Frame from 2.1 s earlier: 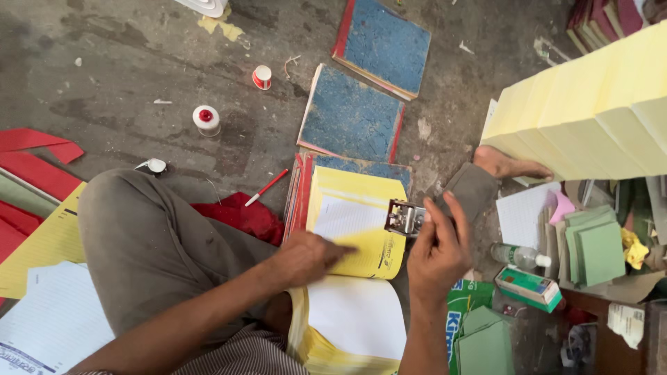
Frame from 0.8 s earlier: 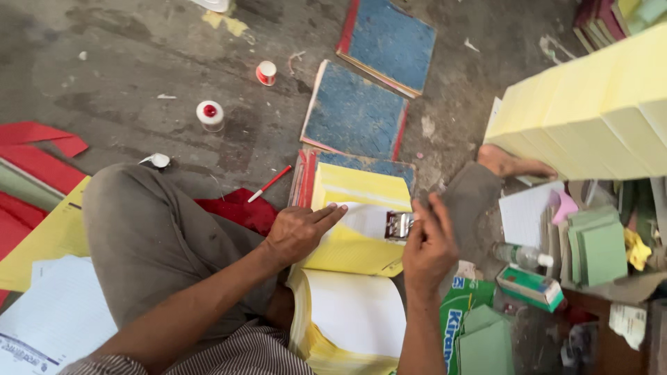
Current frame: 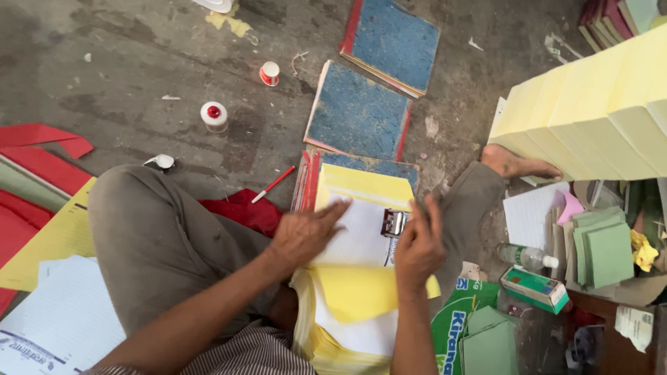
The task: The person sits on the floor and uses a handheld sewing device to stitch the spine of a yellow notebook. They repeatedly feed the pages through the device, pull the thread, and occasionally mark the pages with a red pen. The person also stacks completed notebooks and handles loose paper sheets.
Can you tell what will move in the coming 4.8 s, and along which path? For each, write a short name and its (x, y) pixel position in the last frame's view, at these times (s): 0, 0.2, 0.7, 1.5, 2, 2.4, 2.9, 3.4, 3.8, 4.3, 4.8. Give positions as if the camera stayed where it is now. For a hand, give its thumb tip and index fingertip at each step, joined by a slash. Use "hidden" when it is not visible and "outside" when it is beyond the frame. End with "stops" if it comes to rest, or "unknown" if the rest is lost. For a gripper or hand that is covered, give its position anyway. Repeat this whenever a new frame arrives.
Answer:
metal handheld numbering stamp: (396, 223) (405, 218) (409, 217) (393, 222) (394, 225) (395, 228) (395, 225) (424, 227) (405, 236) (445, 247) (447, 253)
left hand: (336, 232)/(344, 204) (325, 222)/(344, 207) (329, 226)/(348, 212) (322, 221)/(342, 200) (322, 222)/(345, 205) (338, 237)/(347, 211) (330, 221)/(345, 202) (335, 243)/(354, 235) (329, 234)/(340, 224) (332, 244)/(340, 238) (322, 234)/(340, 215)
right hand: (418, 215)/(416, 196) (427, 218)/(425, 202) (436, 216)/(432, 199) (412, 212)/(406, 197) (413, 217)/(408, 202) (417, 218)/(413, 201) (416, 216)/(413, 202) (451, 218)/(453, 206) (427, 228)/(430, 217) (484, 247)/(489, 235) (483, 248)/(490, 236)

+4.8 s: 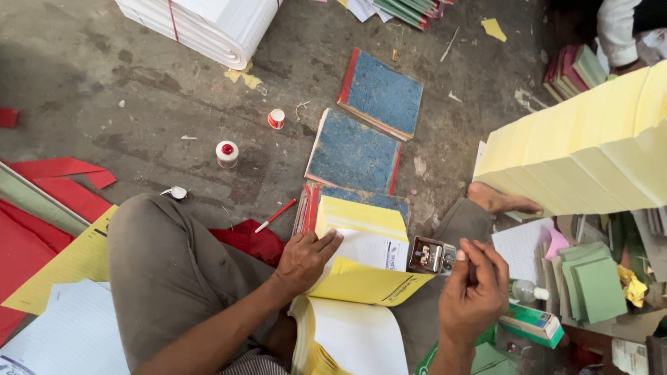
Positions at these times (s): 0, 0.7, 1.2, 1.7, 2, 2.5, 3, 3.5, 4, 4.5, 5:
metal handheld numbering stamp: (432, 257) (394, 254) (403, 240) (390, 243) (408, 234) (390, 244) (393, 238) (390, 241) stops
left hand: (324, 252)/(340, 234) (342, 281)/(350, 273) (345, 249)/(337, 250) (326, 249)/(340, 232) (346, 306)/(364, 294) (320, 250)/(339, 233) (329, 254)/(341, 233) (339, 263)/(350, 237) (345, 269)/(356, 246) (343, 263)/(353, 240) (340, 258)/(351, 235)
right hand: (463, 251)/(467, 240) (405, 251)/(410, 239) (421, 228)/(420, 218) (404, 235)/(400, 222) (427, 227)/(426, 215) (405, 237)/(401, 221) (413, 231)/(412, 216) (408, 230)/(407, 216) (413, 234)/(412, 217) (411, 233)/(413, 217) (409, 232)/(407, 217)

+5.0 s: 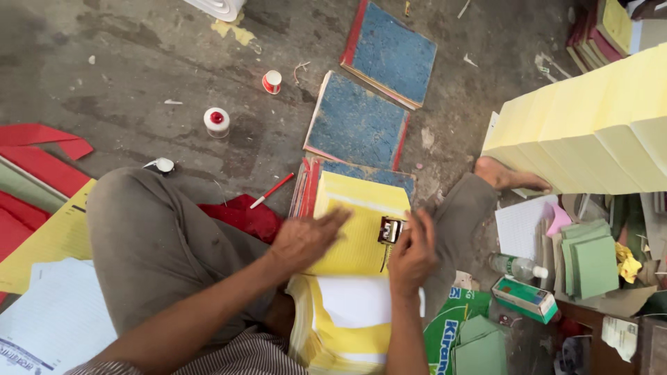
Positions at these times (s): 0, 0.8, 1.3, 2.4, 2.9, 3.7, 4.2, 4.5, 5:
metal handheld numbering stamp: (392, 230) (401, 216) (397, 224) (428, 236) (423, 229) (405, 226) (402, 220) (401, 225) (412, 224)
left hand: (338, 243)/(350, 218) (341, 274)/(361, 256) (340, 274)/(358, 253) (322, 236)/(336, 230) (320, 233)/(335, 221) (342, 241)/(347, 225) (348, 277)/(362, 257) (322, 224)/(342, 210) (308, 233)/(329, 216)
right hand: (414, 220)/(414, 204) (425, 214)/(425, 201) (421, 222)/(422, 208) (458, 229)/(464, 216) (451, 221)/(455, 208) (428, 211)/(428, 199) (426, 216)/(425, 202) (420, 221)/(420, 203) (437, 216)/(439, 201)

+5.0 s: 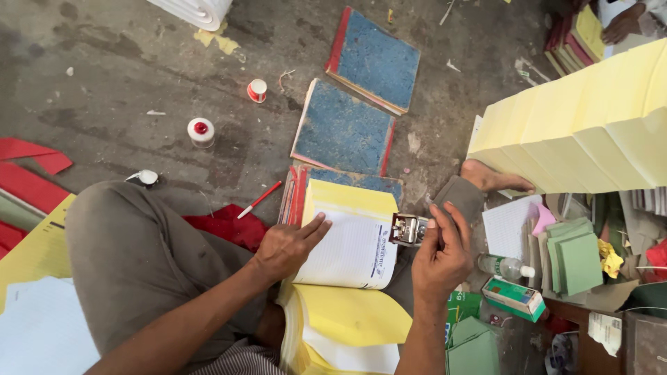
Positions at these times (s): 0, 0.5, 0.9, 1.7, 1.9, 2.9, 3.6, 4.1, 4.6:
metal handheld numbering stamp: (410, 230) (393, 233) (396, 227) (401, 227) (395, 226) (390, 239) (393, 231) (400, 229) (402, 231)
left hand: (306, 239)/(327, 221) (328, 241)/(338, 221) (338, 275)/(358, 248) (322, 244)/(339, 231) (346, 278)/(358, 256) (336, 266)/(348, 240) (318, 235)/(338, 217) (320, 232)/(339, 216) (323, 238)/(344, 224)
right hand: (434, 222)/(436, 207) (413, 222)/(413, 206) (418, 221)/(417, 207) (421, 224)/(421, 209) (418, 223)/(419, 208) (411, 231)/(411, 216) (408, 223)/(409, 207) (419, 223)/(420, 209) (424, 228)/(424, 212)

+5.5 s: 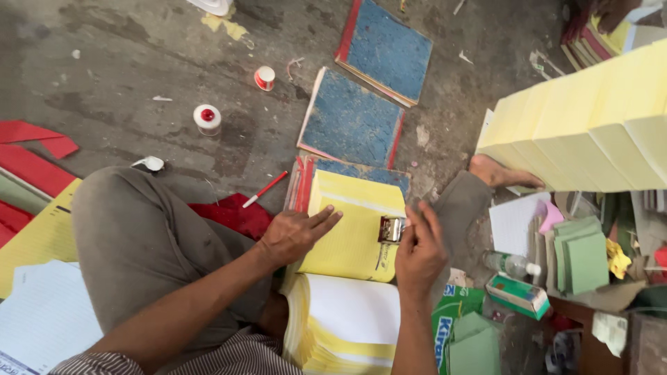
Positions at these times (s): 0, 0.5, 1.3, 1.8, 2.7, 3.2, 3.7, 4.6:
metal handheld numbering stamp: (393, 229) (409, 220) (411, 229) (392, 231) (390, 231) (385, 231) (389, 232) (393, 236)
left hand: (319, 228)/(338, 209) (328, 263)/(348, 251) (317, 232)/(335, 218) (317, 230)/(338, 210) (327, 237)/(344, 215) (318, 228)/(337, 208) (322, 228)/(340, 209) (332, 244)/(347, 220)
right hand: (408, 222)/(408, 207) (433, 212)/(434, 197) (436, 215)/(436, 202) (406, 224)/(407, 208) (411, 218)/(408, 205) (405, 222)/(401, 207) (408, 220)/(405, 205) (415, 226)/(413, 210)

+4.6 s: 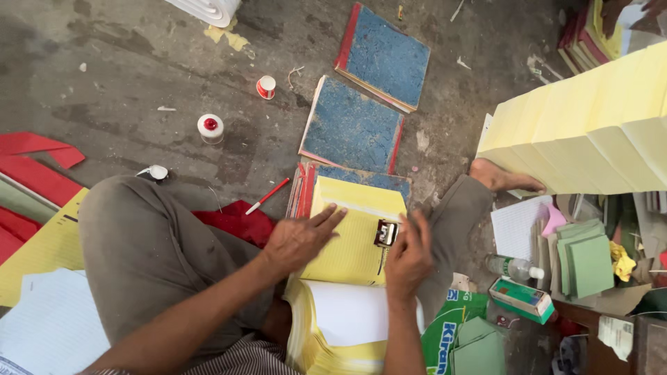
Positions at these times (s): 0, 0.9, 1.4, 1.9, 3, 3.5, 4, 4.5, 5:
metal handheld numbering stamp: (388, 233) (385, 225) (386, 224) (389, 229) (387, 225) (389, 220) (403, 216) (399, 223) (393, 218)
notebook of yellow and white pages: (348, 276) (343, 270) (345, 268) (347, 272) (344, 266) (342, 263) (344, 268) (344, 273) (345, 267)
left hand: (328, 243)/(342, 218) (334, 256)/(346, 230) (332, 238)/(339, 215) (334, 243)/(345, 218) (313, 224)/(333, 205) (309, 216)/(330, 197) (310, 226)/(327, 209) (333, 263)/(349, 243) (341, 273)/(357, 242)
right hand: (410, 223)/(407, 207) (406, 217)/(404, 199) (407, 215)/(406, 197) (411, 218)/(410, 199) (404, 217)/(403, 200) (408, 215)/(405, 198) (427, 212)/(428, 197) (420, 212)/(420, 199) (415, 215)/(413, 202)

